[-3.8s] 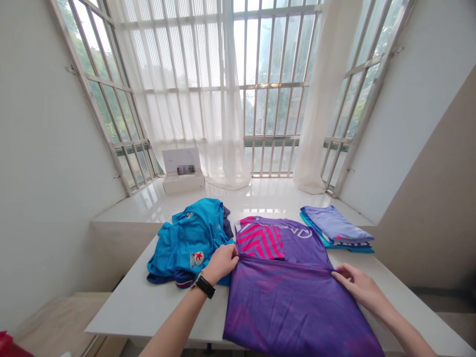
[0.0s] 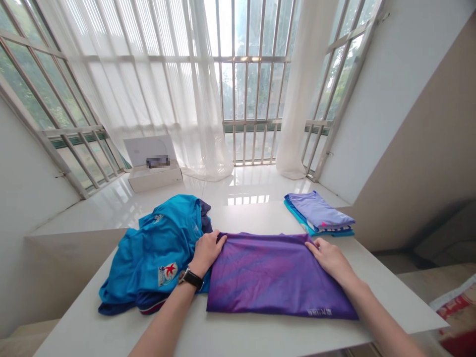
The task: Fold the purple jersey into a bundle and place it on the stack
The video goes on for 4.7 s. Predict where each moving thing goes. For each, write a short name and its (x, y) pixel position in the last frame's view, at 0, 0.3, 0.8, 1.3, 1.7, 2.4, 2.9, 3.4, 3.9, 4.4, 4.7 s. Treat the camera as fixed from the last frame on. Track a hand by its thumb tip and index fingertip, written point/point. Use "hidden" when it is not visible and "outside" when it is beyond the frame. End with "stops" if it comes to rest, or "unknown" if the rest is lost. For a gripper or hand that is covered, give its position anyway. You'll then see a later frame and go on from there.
purple jersey with pink stripes: (271, 273) (269, 273) (267, 276) (252, 237) (249, 238) (248, 239) (249, 238) stops
left hand: (224, 236)/(219, 240) (239, 251)/(243, 240) (259, 329)/(248, 297) (263, 260)/(257, 241) (261, 274)/(255, 248) (237, 290)/(238, 282) (233, 268)/(236, 268) (261, 298)/(252, 287) (253, 291)/(251, 294) (245, 264)/(246, 265) (229, 252)/(231, 252)
right hand: (308, 241)/(314, 251) (311, 264)/(312, 261) (267, 266)/(272, 247) (255, 229)/(256, 216) (254, 251)/(256, 235) (253, 249)/(257, 234) (251, 264)/(250, 253) (251, 250)/(259, 262) (258, 241)/(265, 252) (255, 256)/(249, 254) (249, 277)/(242, 272)

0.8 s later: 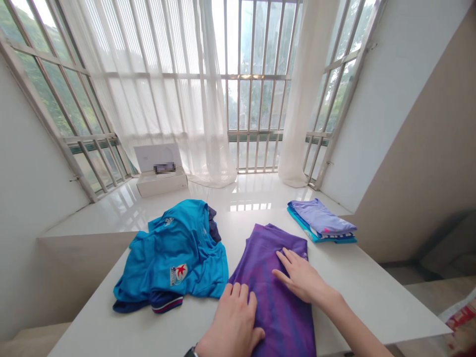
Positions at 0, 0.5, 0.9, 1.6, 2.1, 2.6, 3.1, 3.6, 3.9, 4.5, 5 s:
purple jersey with pink stripes: (274, 280) (257, 242) (255, 242) (255, 243) (256, 241) (256, 239) (254, 239) (256, 237) (257, 239) (254, 240) (266, 274)
left hand: (268, 329)/(256, 299) (269, 263)/(263, 246) (268, 277)/(261, 252) (245, 292)/(246, 283) (240, 270)/(243, 270) (269, 299)/(260, 289) (260, 292)/(258, 296) (252, 267)/(253, 269) (237, 255)/(239, 255) (263, 284)/(261, 260) (257, 277)/(251, 281)
right hand: (273, 270)/(277, 252) (260, 234)/(260, 222) (259, 255)/(261, 240) (259, 253)/(262, 240) (259, 266)/(257, 256) (257, 253)/(265, 265) (264, 244)/(271, 256) (262, 259)/(256, 257) (256, 280)/(249, 275) (264, 260)/(261, 245) (265, 286)/(266, 284)

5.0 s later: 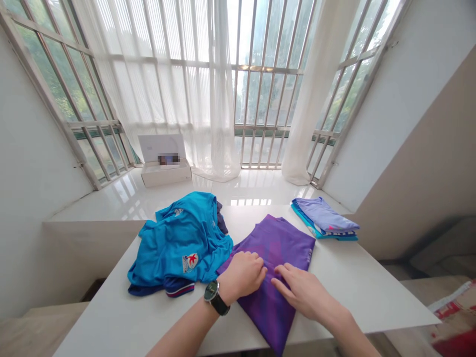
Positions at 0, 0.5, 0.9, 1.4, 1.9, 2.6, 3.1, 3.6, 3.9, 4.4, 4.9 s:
purple jersey with pink stripes: (274, 266) (289, 275) (309, 283) (282, 269) (264, 239) (265, 241) (265, 237) stops
left hand: (265, 268)/(259, 272) (276, 289)/(271, 270) (276, 281)/(273, 274) (266, 268)/(266, 253) (269, 276)/(266, 268) (263, 273)/(261, 276) (261, 260)/(262, 264) (265, 274)/(261, 265) (258, 271)/(261, 269) (251, 272)/(260, 267) (250, 269)/(257, 268)
right hand: (273, 276)/(273, 275) (305, 280)/(306, 260) (335, 320)/(329, 307) (284, 290)/(278, 263) (267, 243)/(267, 232) (288, 289)/(283, 280) (276, 281)/(272, 284) (276, 270)/(274, 260) (286, 272)/(285, 268) (289, 274)/(277, 264) (278, 271)/(268, 264)

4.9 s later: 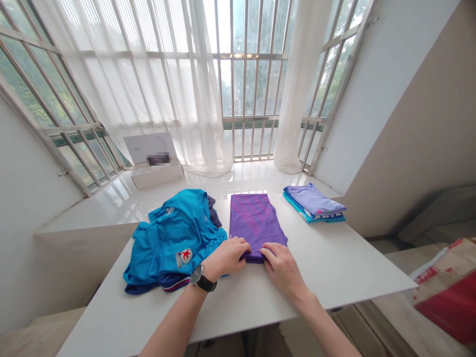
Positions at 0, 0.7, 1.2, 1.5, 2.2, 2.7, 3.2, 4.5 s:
left hand: (244, 259)/(250, 256) (245, 257)/(250, 259) (257, 273)/(255, 265) (251, 268)/(250, 266) (252, 253)/(252, 252) (247, 245)/(246, 249) (245, 238)/(238, 244) (234, 232)/(235, 237)
right hand: (270, 257)/(260, 252) (269, 261)/(260, 263) (271, 283)/(260, 269) (274, 276)/(265, 266) (276, 259)/(263, 252) (277, 243)/(277, 248) (277, 239)/(281, 245) (279, 236)/(280, 241)

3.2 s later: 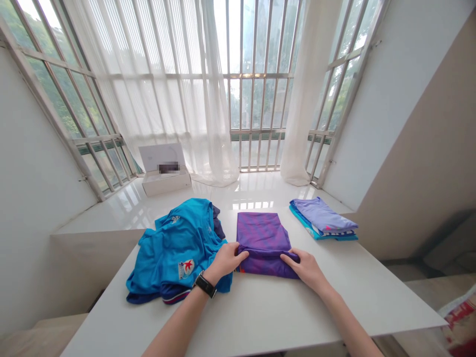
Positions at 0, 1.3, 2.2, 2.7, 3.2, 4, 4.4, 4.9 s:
purple jersey with pink stripes: (263, 244) (262, 243) (261, 243) (265, 243) (262, 248) (276, 262) (266, 261) (267, 258)
left hand: (248, 251)/(241, 257) (237, 245)/(238, 250) (240, 252)/(238, 251) (259, 268)/(261, 251) (260, 266)/(263, 256) (269, 278)/(258, 280) (266, 283)/(266, 275) (272, 301)/(272, 268)
right hand: (281, 254)/(286, 261) (284, 252)/(285, 257) (285, 253)/(292, 262) (308, 247)/(309, 250) (281, 261)/(279, 255) (294, 282)/(294, 277) (291, 247)/(284, 242) (277, 245)/(279, 233)

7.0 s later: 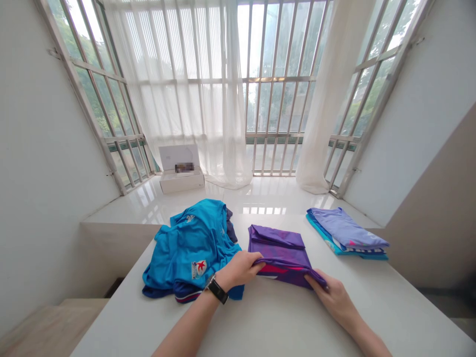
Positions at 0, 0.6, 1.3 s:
left hand: (263, 264)/(262, 268) (260, 254)/(255, 264) (259, 258)/(257, 249)

